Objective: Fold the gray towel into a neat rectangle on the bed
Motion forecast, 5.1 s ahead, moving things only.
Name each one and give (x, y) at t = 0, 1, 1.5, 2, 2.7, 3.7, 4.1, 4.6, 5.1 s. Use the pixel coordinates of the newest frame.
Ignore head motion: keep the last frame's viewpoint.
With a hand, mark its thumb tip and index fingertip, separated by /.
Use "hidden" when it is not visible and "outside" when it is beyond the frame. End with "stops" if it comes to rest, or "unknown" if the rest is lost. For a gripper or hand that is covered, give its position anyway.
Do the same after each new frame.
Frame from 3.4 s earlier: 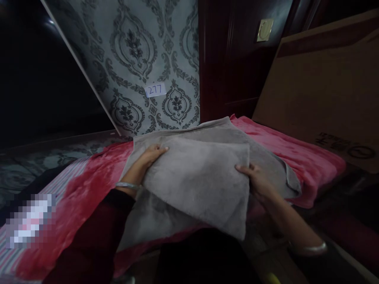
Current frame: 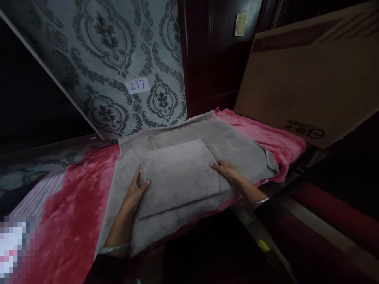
folded gray towel: (179, 175) (181, 175) (181, 174) (177, 175) (175, 159) (179, 160) (182, 164) (179, 163) (177, 168)
right hand: (208, 165)/(209, 167) (218, 172)/(219, 171) (219, 173)/(218, 166) (206, 155)/(206, 153) (211, 151)/(208, 150) (197, 170)/(194, 175) (190, 170)/(193, 173) (190, 175)/(192, 173) (188, 190)/(197, 190)

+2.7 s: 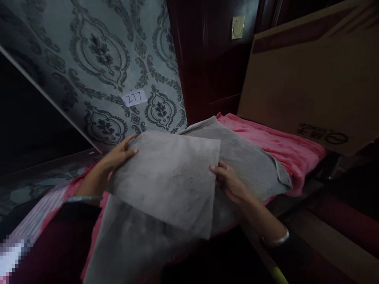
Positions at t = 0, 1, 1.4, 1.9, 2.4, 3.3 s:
folded gray towel: (169, 177) (176, 178) (180, 179) (176, 177) (174, 184) (175, 181)
right hand: (207, 168)/(206, 165) (194, 188)/(193, 192) (188, 187)/(192, 189) (188, 192)/(191, 189) (185, 211)/(195, 211) (203, 174)/(203, 166)

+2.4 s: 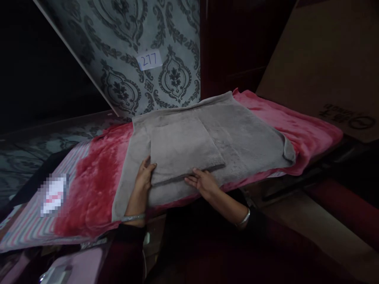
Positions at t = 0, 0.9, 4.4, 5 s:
left hand: (156, 161)/(151, 154) (158, 150)/(151, 143) unknown
right hand: (191, 167)/(199, 168) (209, 144)/(210, 137) (220, 163)/(214, 151) (222, 164)/(212, 155)

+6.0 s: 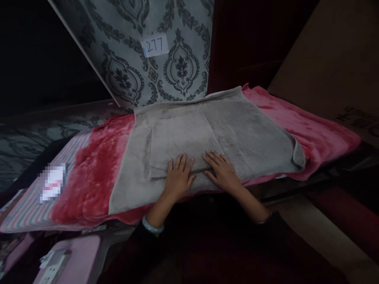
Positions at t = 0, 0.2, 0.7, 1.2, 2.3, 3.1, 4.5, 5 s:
folded gray towel: (182, 143) (182, 143) (182, 143) (182, 143) (184, 142) (197, 159) (184, 150) (185, 146)
left hand: (192, 174)/(193, 159) (191, 173)/(193, 159) (186, 169)/(194, 159) (185, 168)/(190, 157) (185, 161)/(189, 155) (172, 135)/(170, 131) (160, 135)/(155, 140) (154, 131)/(151, 132)
right hand: (205, 170)/(201, 157) (206, 168)/(201, 157) (204, 168)/(195, 158) (203, 162)/(193, 156) (201, 154)/(199, 156) (225, 165)/(225, 158) (217, 136)/(215, 137) (215, 124)/(215, 119)

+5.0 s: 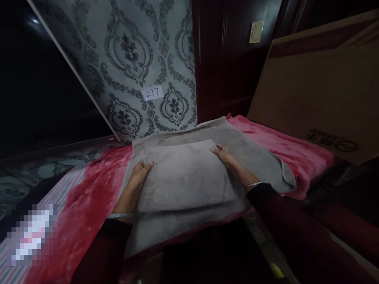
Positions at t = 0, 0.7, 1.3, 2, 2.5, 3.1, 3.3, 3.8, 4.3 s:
left hand: (155, 162)/(152, 163) (153, 174)/(152, 174) (178, 165)/(173, 158) (178, 170)/(178, 161) (172, 190)/(172, 178) (172, 190)/(172, 178) (172, 191)/(172, 178) (163, 165)/(163, 158) (167, 167)/(166, 160)
right hand: (210, 151)/(209, 146) (212, 164)/(212, 154) (191, 162)/(192, 154) (192, 162)/(193, 154) (176, 188)/(173, 176) (219, 184)/(217, 171) (213, 179)/(211, 169) (169, 165)/(166, 159) (201, 152)/(201, 148)

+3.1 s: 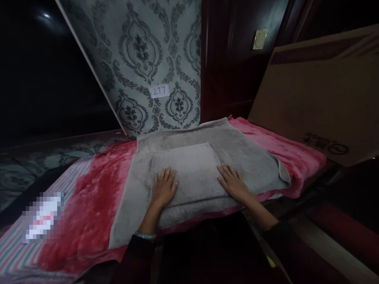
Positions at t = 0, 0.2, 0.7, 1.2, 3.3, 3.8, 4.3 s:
left hand: (174, 182)/(174, 171) (175, 183)/(175, 172) (167, 159)/(166, 153) (170, 161)/(169, 155) (163, 168)/(158, 170) (165, 137)/(164, 135) (176, 150)/(178, 144)
right hand: (219, 178)/(217, 167) (213, 174)/(211, 165) (172, 159)/(169, 154) (202, 149)/(202, 145) unknown

